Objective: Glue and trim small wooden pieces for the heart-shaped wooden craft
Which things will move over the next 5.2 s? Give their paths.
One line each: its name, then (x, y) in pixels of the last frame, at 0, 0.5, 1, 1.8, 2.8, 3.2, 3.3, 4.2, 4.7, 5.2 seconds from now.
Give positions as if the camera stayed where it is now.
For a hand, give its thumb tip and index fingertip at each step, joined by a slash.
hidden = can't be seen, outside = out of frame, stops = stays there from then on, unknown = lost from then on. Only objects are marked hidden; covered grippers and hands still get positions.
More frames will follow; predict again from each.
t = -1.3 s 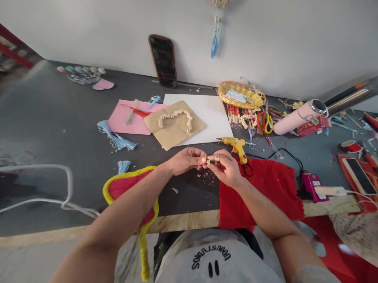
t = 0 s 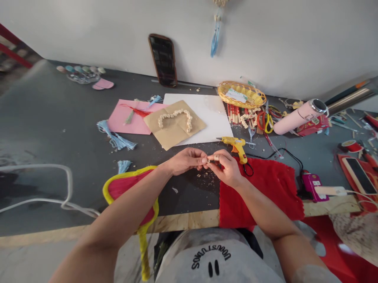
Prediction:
yellow hot glue gun: (235, 145) (235, 145) (235, 144) (250, 139) (231, 151) (231, 151) (231, 151) (234, 139) (229, 132) (230, 135)
small cluster of wooden pieces: (208, 160) (207, 155) (202, 146) (201, 145) (201, 145) (201, 145) (201, 145) (198, 140) stops
left hand: (209, 161)/(207, 165) (206, 155)/(206, 158) (200, 146)/(201, 149) (199, 145)/(201, 148) (200, 147)/(200, 150) (200, 146)/(200, 149) (199, 146)/(200, 148) (196, 141)/(197, 145) stops
right hand: (209, 164)/(207, 160) (221, 155)/(222, 149) (236, 152)/(240, 151) (243, 146)/(241, 142) (230, 158)/(222, 146) (230, 158)/(222, 153) (230, 159)/(222, 153) (232, 141)/(230, 144) (232, 127)/(230, 134) (207, 167)/(204, 166)

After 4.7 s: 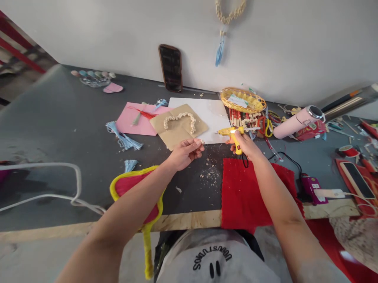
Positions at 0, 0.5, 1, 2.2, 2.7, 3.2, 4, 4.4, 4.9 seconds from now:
small cluster of wooden pieces: (202, 141) (203, 142) (204, 145) (211, 156) (211, 156) (210, 154) (209, 153) (212, 159) (211, 159)
tiny wooden piece: hidden hidden (201, 174) (214, 156) (213, 157) hidden hidden hidden hidden
left hand: (202, 142)/(202, 146) (202, 143)/(202, 146) (203, 145)/(204, 148) (212, 156)/(212, 159) (212, 156)/(211, 160) (210, 154)/(210, 157) (209, 152)/(208, 156) (212, 158)/(210, 162) (212, 158)/(210, 163)
right hand: (235, 130)/(232, 137) (210, 167)/(207, 167) (204, 171)/(204, 173) (217, 158)/(215, 158) (216, 159)/(214, 161) (220, 157)/(217, 159) (220, 157)/(219, 152) (216, 161)/(212, 156) (214, 162)/(212, 159)

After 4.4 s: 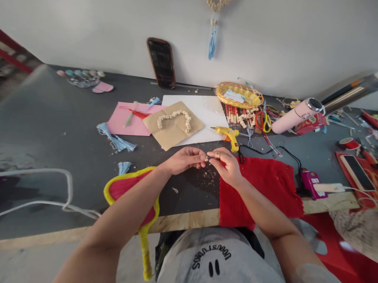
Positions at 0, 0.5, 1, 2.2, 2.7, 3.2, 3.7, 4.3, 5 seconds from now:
yellow hot glue gun: (229, 134) (229, 134) (229, 134) (256, 131) (229, 145) (227, 147) (227, 147) (227, 148) (223, 136)
small cluster of wooden pieces: (207, 158) (206, 158) (206, 160) (203, 152) (197, 144) (197, 145) (197, 146) (197, 146) (195, 142)
left hand: (207, 158)/(206, 162) (207, 158)/(206, 163) (208, 159)/(205, 163) (202, 152)/(202, 154) (196, 146)/(194, 149) (197, 147)/(196, 150) (197, 147)/(196, 151) (197, 146)/(196, 149) (196, 144)/(194, 148)
right hand: (211, 160)/(207, 155) (210, 162)/(207, 158) (209, 163)/(206, 158) (250, 137)/(246, 131) (234, 150)/(224, 155) (232, 152)/(224, 158) (232, 153)/(227, 161) (232, 153)/(226, 160) (232, 137)/(234, 143)

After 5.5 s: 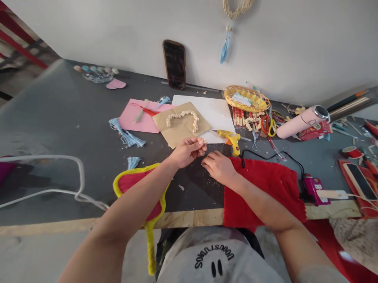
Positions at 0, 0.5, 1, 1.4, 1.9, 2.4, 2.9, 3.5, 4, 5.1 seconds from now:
small cluster of wooden pieces: (204, 141) (211, 152) (212, 155) (213, 156) (213, 157) (213, 159) stops
left hand: (204, 142)/(203, 146) (211, 152)/(210, 155) (213, 155)/(212, 158) (213, 156)/(212, 159) (213, 157)/(212, 160) (213, 157)/(212, 161) (214, 158)/(211, 163) (213, 159)/(211, 163) (214, 161)/(210, 166) (214, 160)/(211, 162)
right hand: (202, 165)/(203, 166) (220, 155)/(218, 154) (217, 158)/(213, 157) (218, 159)/(215, 159) (217, 160)/(217, 155) (214, 162)/(213, 158) (214, 162)/(213, 159) (212, 168)/(213, 158) (215, 164)/(212, 161) (214, 164)/(213, 159)

